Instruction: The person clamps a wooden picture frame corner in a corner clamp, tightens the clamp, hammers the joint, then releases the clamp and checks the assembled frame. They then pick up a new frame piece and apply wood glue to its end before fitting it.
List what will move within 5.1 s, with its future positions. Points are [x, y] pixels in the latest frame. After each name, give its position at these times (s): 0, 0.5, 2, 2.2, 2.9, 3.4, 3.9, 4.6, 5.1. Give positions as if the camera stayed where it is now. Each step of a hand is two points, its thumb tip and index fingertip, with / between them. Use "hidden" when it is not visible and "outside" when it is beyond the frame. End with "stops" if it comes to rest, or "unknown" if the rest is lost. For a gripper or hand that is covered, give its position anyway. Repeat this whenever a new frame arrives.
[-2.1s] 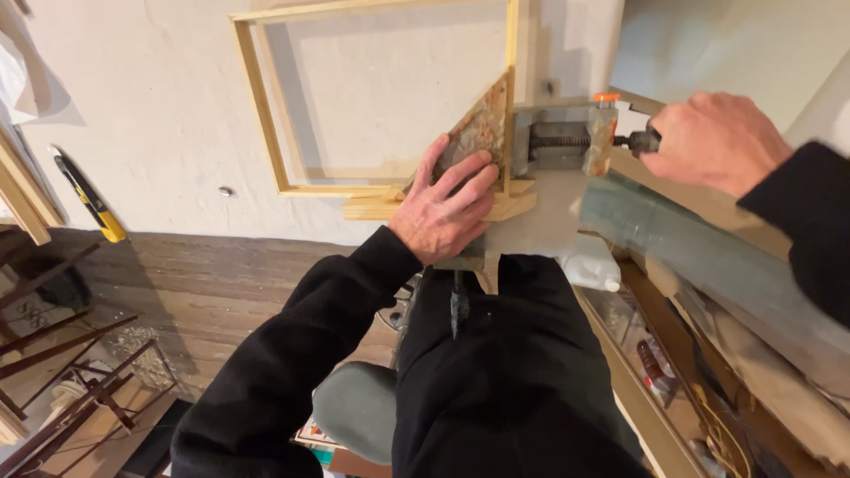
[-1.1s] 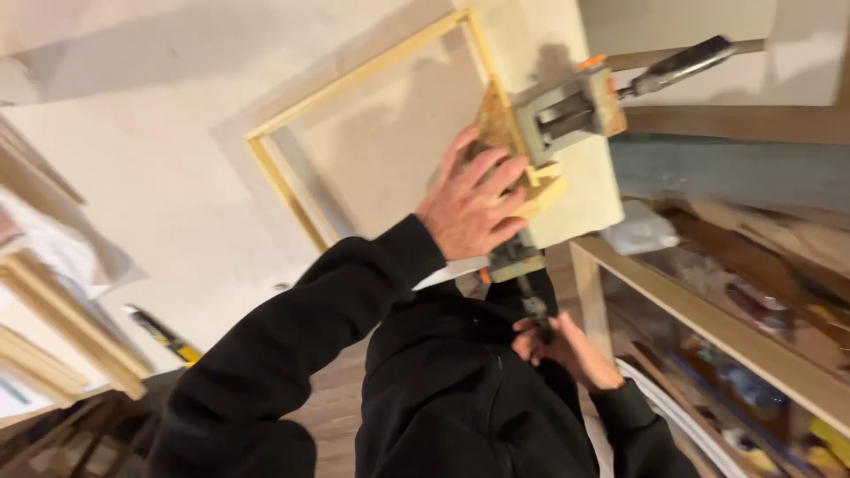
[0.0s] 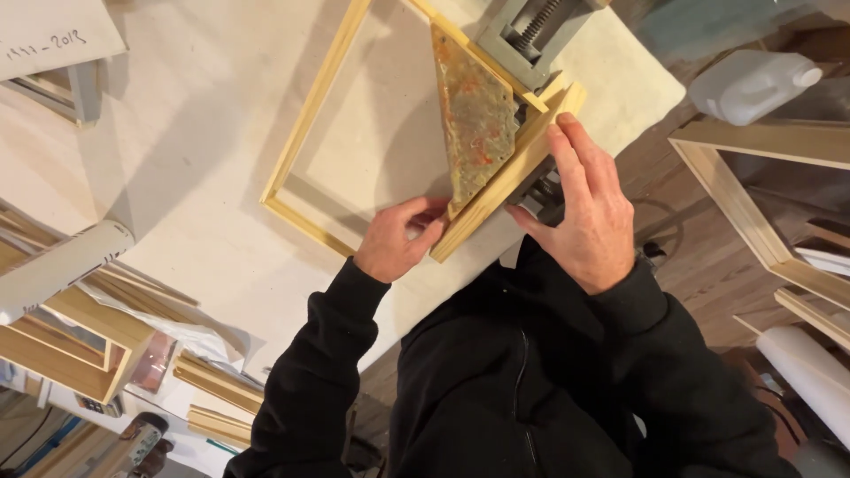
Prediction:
light wooden picture frame: [398, 133] [423, 141] [425, 140] [426, 136] [425, 134] [472, 125] stops
short mitred wooden strip: [507, 175] [581, 161] [583, 176] [565, 174] [544, 179] [543, 184] [540, 191] [533, 189] [524, 189]
left hand: [442, 221]/[447, 202] [452, 228]/[456, 213] [446, 224]/[451, 215] [447, 224]/[452, 215] [446, 227]/[449, 216] [486, 169]/[487, 160] [550, 165]/[567, 115] [545, 173]/[561, 129] [545, 175]/[556, 129]
right hand: [515, 212]/[555, 125] [546, 210]/[569, 149] [565, 183]/[579, 155] [578, 136]/[593, 138] [567, 131]/[598, 131] [567, 129]/[601, 134] [571, 129]/[605, 132] [571, 129]/[603, 125] [567, 127]/[604, 118]

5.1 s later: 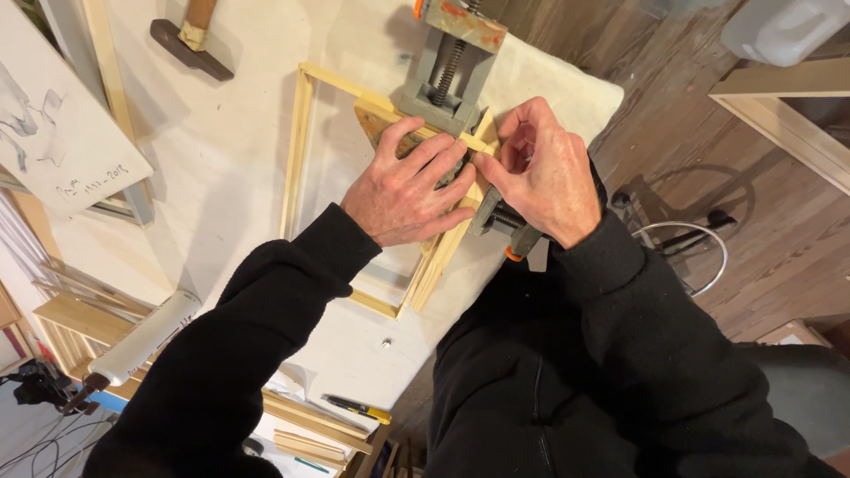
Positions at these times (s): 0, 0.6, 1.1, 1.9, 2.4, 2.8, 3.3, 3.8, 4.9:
black clamp screw handle: [606, 258] [606, 258] [606, 258] [606, 258] [604, 251] [595, 256] stops
left hand: [474, 209]/[464, 166] [471, 210]/[466, 162] [472, 213]/[466, 166] [466, 212]/[463, 167] [466, 213]/[458, 167] [463, 213]/[455, 166] [462, 208]/[457, 165] [464, 209]/[459, 167] [473, 144]/[472, 113]
right hand: [478, 158]/[512, 138] [527, 160]/[540, 141] [503, 184]/[521, 149] [564, 190]/[578, 184] [592, 271]/[605, 240] [595, 241]/[585, 267] [558, 258]/[577, 254] [550, 257]/[568, 232] [628, 206]/[636, 178]

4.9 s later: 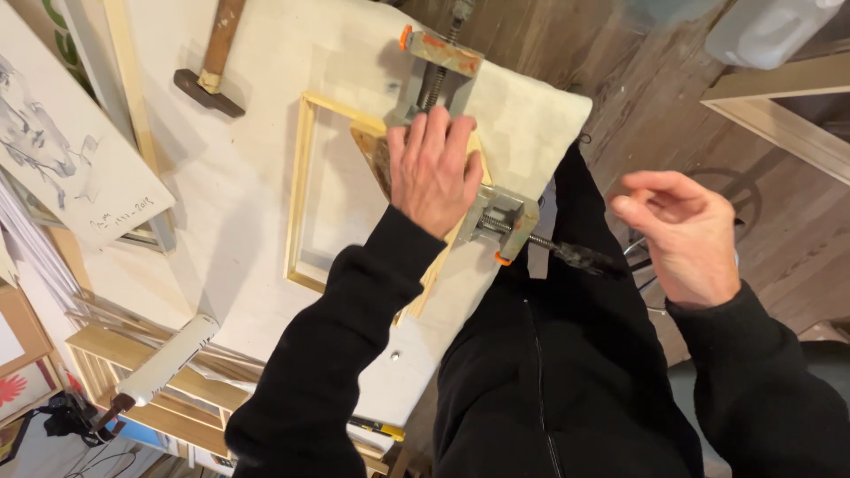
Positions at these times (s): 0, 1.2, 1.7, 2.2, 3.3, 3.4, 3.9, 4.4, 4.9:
black clamp screw handle: [461, 8] outside hidden hidden outside stops
black clamp screw handle: [587, 260] [657, 165] [672, 145] [670, 119] hidden hidden hidden hidden hidden
small stack of metal V-nails: [396, 356] [396, 356] [396, 356] hidden [511, 395] [512, 398] [520, 395] hidden hidden
single metal V-nail: hidden hidden hidden hidden hidden hidden hidden [509, 339] [541, 309]
left hand: [471, 156]/[469, 127] [656, 144]/[668, 159] [661, 150]/[651, 159] [464, 288]/[448, 276] [530, 367]/[526, 352] [532, 368]/[528, 357] [528, 373]/[533, 357] [490, 326]/[486, 315] [464, 278]/[452, 281]
right hand: [620, 209]/[626, 182] outside unknown

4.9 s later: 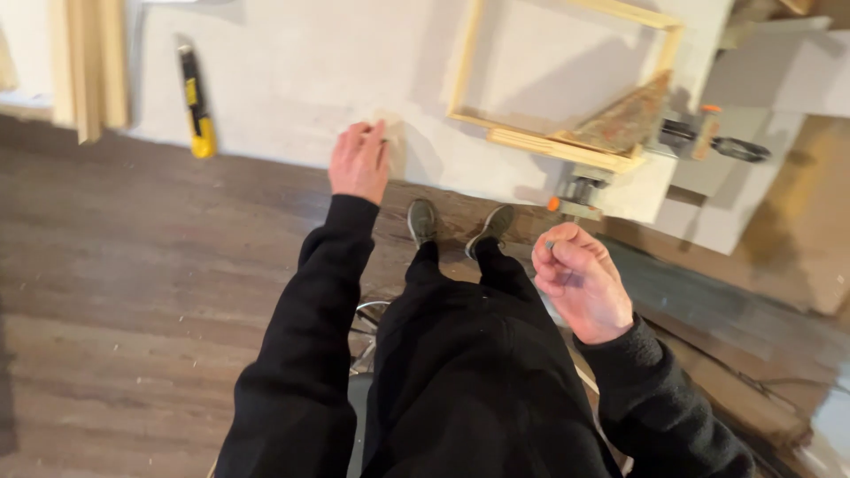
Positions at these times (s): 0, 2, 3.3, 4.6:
wooden-handled hammer: hidden hidden [697, 222] [716, 227]
left hand: [386, 144]/[379, 128] [662, 171]/[662, 173] [645, 173]/[647, 168] [644, 166]/[644, 166]
right hand: [561, 247]/[556, 247] outside [710, 285]/[723, 250] [725, 292]/[737, 258]

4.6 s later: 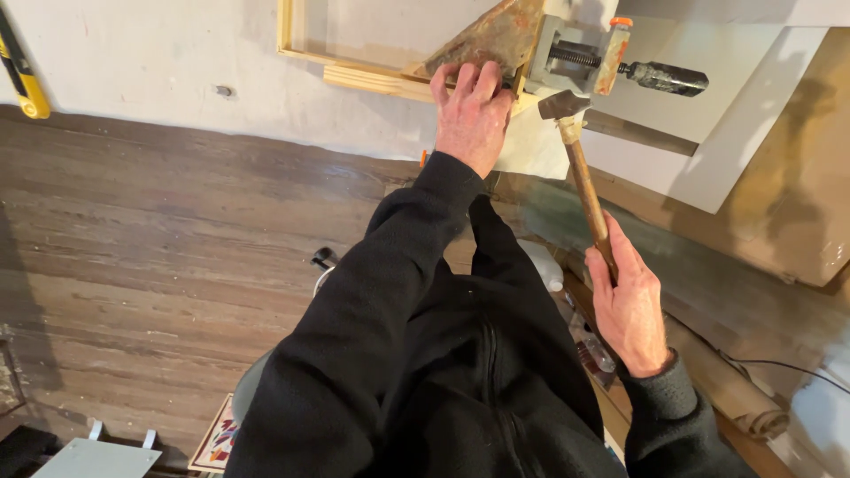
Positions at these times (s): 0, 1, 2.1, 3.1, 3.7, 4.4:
wooden-handled hammer: [582, 175] [558, 168] [549, 162] [565, 159] outside outside
left hand: [504, 107]/[504, 107] [506, 108]/[499, 25] [510, 114]/[500, 18] [505, 110]/[500, 18] [497, 121]/[503, 82] [456, 218]/[429, 214]
right hand: [591, 252]/[606, 211] [571, 244]/[576, 226] [575, 227]/[578, 214] [590, 220]/[593, 206] [743, 89]/[746, 86] outside/[660, 11]

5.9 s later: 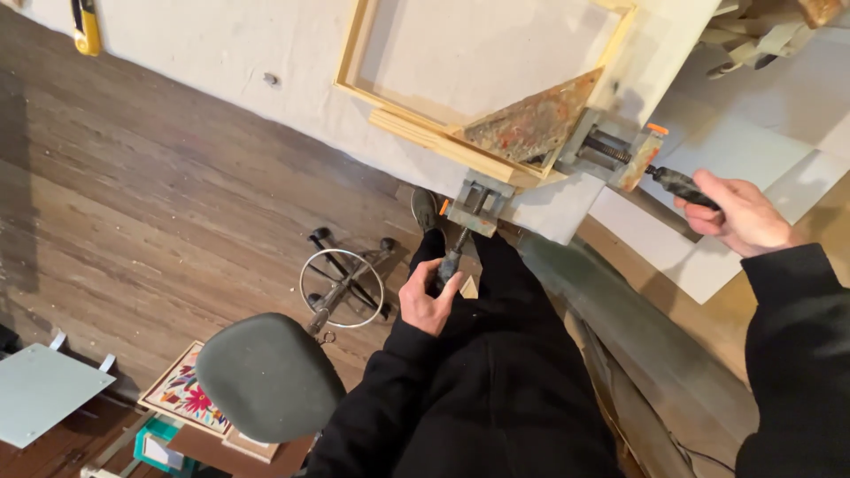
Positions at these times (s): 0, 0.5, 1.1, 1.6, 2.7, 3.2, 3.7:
light wooden picture frame: [481, 66] [481, 66] [481, 66] [481, 66] [481, 66] [481, 66] [482, 49]
paint-stained triangular plate: [535, 123] [535, 123] [535, 123] [535, 123] [535, 123] [535, 97] [493, 64]
black clamp screw handle: [691, 189] [698, 187] [693, 190] [696, 198] [690, 170] stops
left hand: [459, 275]/[441, 262] [435, 259]/[459, 270] [438, 271]/[448, 272] [462, 281]/[443, 263] [503, 172]/[482, 112] [520, 141]/[499, 61] [433, 86]/[421, 76]
right hand: [701, 174]/[684, 200] [684, 188]/[708, 173] [694, 197]/[692, 194] [714, 170]/[677, 196] [713, 196]/[743, 189] [717, 169]/[731, 167] [619, 27]/outside

